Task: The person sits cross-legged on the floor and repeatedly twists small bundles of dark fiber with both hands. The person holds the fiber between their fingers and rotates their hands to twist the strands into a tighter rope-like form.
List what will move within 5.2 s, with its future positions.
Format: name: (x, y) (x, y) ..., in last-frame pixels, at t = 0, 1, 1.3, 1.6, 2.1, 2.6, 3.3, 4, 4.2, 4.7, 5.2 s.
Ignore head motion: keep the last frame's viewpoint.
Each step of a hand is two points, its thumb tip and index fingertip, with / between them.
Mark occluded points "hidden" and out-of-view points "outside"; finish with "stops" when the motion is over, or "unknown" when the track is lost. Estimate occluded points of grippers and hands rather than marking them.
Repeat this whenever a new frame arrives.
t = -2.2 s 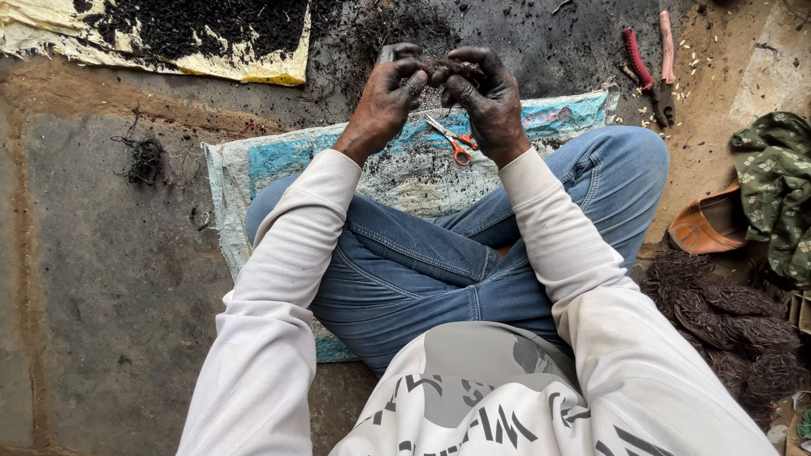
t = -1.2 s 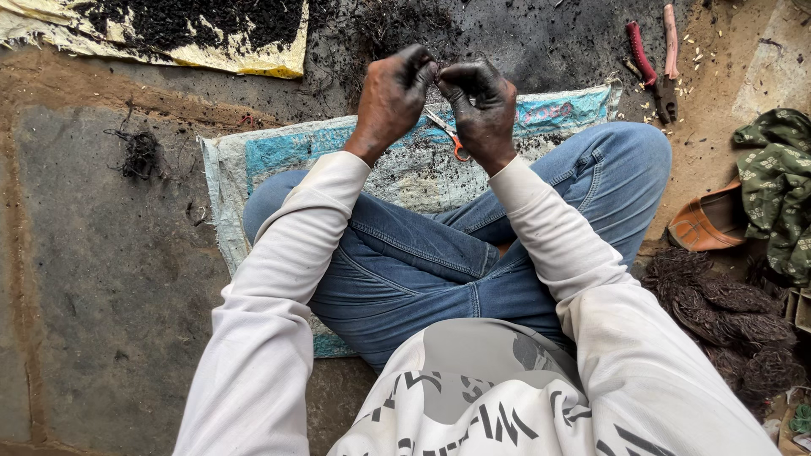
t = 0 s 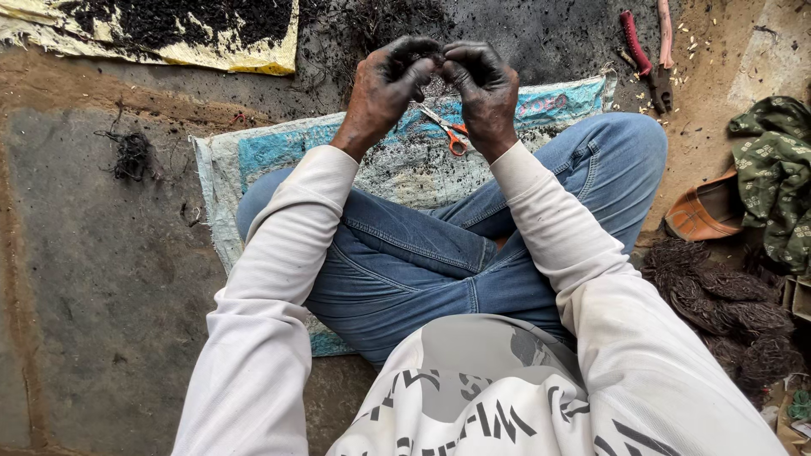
small bundle of dark fiber: (437, 60) (430, 73) (425, 82) (401, 67) (387, 43) (383, 43) (432, 61) (431, 73) (432, 76) (432, 68) (442, 66)
left hand: (430, 64)/(435, 50) (424, 64)/(428, 67) (423, 68)/(426, 66) (419, 65)/(421, 62) (396, 52)/(391, 39) (403, 50)/(397, 36) (437, 65)/(434, 65) (432, 68)/(430, 71) (431, 67)/(430, 73) (439, 72)/(431, 71) (439, 72)/(438, 71)
right hand: (447, 67)/(447, 56) (442, 66)/(442, 81) (436, 73)/(437, 86) (435, 70)/(434, 76) (440, 83)/(441, 81) (480, 48)/(476, 26) (449, 64)/(452, 56) (442, 73)/(448, 79) (439, 75)/(445, 79) (441, 70)/(446, 62) (454, 61)/(455, 61)

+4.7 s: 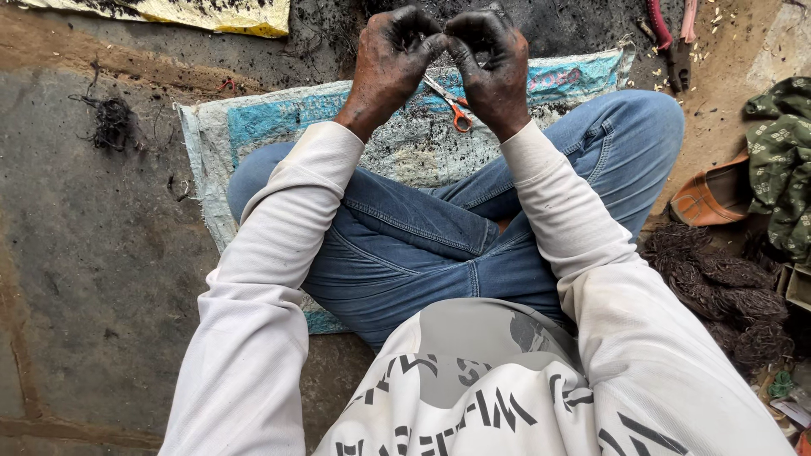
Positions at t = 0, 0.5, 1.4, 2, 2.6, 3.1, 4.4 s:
left hand: (444, 40)/(436, 39) (444, 40)/(444, 39) (442, 29)/(441, 23) (440, 29)/(436, 32) (436, 28)/(436, 28) (437, 27)/(435, 25) (435, 16)/(432, 16)
right hand: (448, 39)/(453, 30) (461, 29)/(462, 29) (462, 29)/(464, 24) (454, 32)/(458, 35) (454, 35)/(455, 41) (457, 33)/(457, 36) (469, 28)/(463, 30)

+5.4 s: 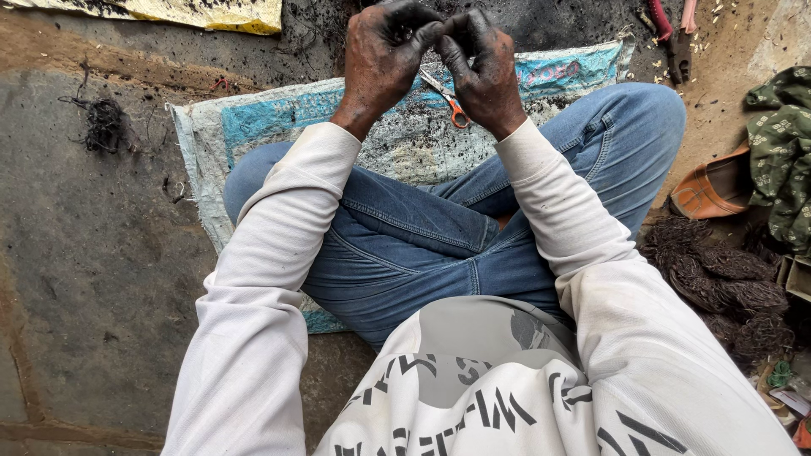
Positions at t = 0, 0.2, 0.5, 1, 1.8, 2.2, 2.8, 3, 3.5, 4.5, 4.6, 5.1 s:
small bundle of dark fiber: (403, 34) (430, 23) (436, 30) (430, 35) (435, 34) (430, 24) (435, 30) (423, 39) (455, 29) stops
left hand: (441, 26)/(439, 22) (433, 18)/(425, 18) (431, 25)/(430, 26) (429, 32)/(427, 35) (432, 33)/(431, 29) (428, 26)/(425, 21) (426, 34)/(421, 24) (416, 36)/(419, 18) (444, 27)/(441, 24) (443, 35)/(446, 28) (445, 35)/(445, 26) (449, 29)/(440, 32)
right hand: (439, 37)/(444, 34) (442, 34)/(444, 32) (446, 30)/(450, 32) (442, 32)/(447, 40) (446, 27)/(447, 35) (445, 33)/(445, 16) (442, 43)/(446, 25) (456, 49)/(452, 10) (467, 25)/(465, 23) (465, 35)/(465, 23) (465, 38)/(464, 22) (465, 33)/(459, 32)

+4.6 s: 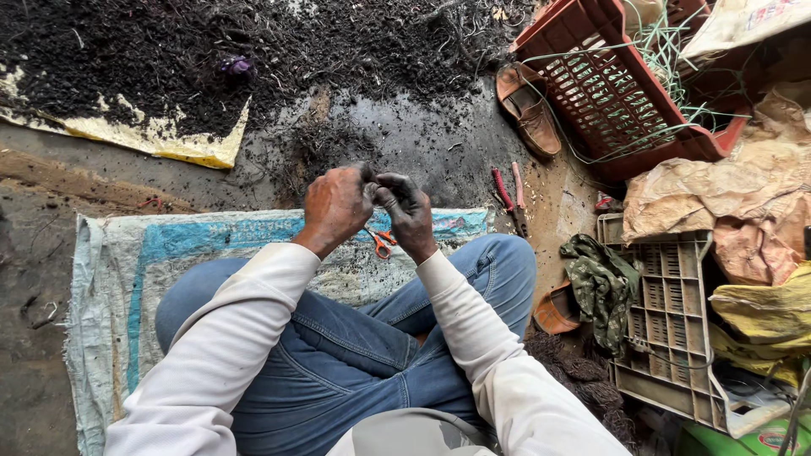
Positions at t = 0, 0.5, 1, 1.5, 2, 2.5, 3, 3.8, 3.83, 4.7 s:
small bundle of dark fiber: (371, 185) (374, 185) (367, 192) (375, 180) (367, 187) (360, 183) (351, 167) (362, 155) (363, 154) (381, 150)
left hand: (371, 187)/(369, 180) (373, 183)/(365, 184) (367, 188)/(361, 188) (379, 179)/(369, 175) (374, 189)/(365, 185) (364, 178)/(353, 178) (366, 177)/(360, 152) (373, 164)/(379, 149) (374, 165)/(378, 149) (369, 149)/(380, 129)
right hand: (384, 191)/(383, 180) (383, 187)/(378, 186) (379, 189)/(379, 189) (385, 190)/(385, 176) (381, 191)/(376, 192) (377, 188)/(376, 179) (358, 200)/(366, 195) (375, 192)/(380, 180) (376, 192)/(380, 181) (396, 161)/(390, 159)

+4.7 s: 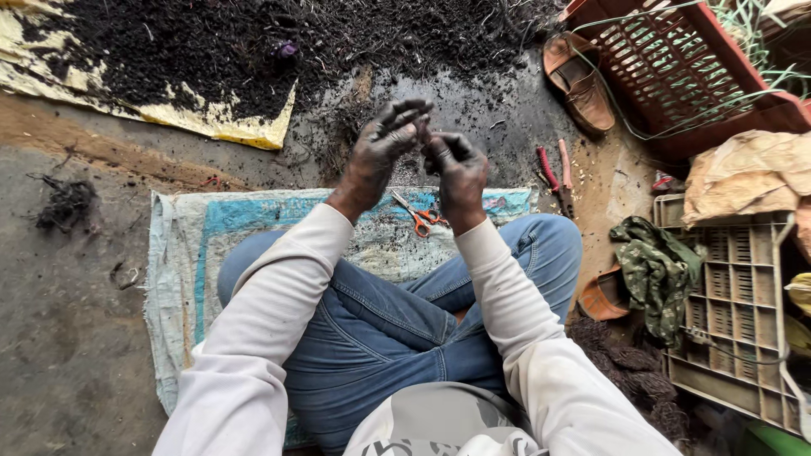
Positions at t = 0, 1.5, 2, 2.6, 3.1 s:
small bundle of dark fiber: (421, 128) (409, 126) (418, 127) (406, 147) (402, 137)
left hand: (408, 126)/(420, 106) (409, 126)/(404, 125) (413, 135)/(412, 128) (398, 149)/(403, 142) (400, 132)/(398, 134)
right hand: (435, 140)/(429, 138) (437, 128)/(422, 121) (425, 134)/(420, 126) (420, 150)/(416, 143) (417, 131)/(415, 133)

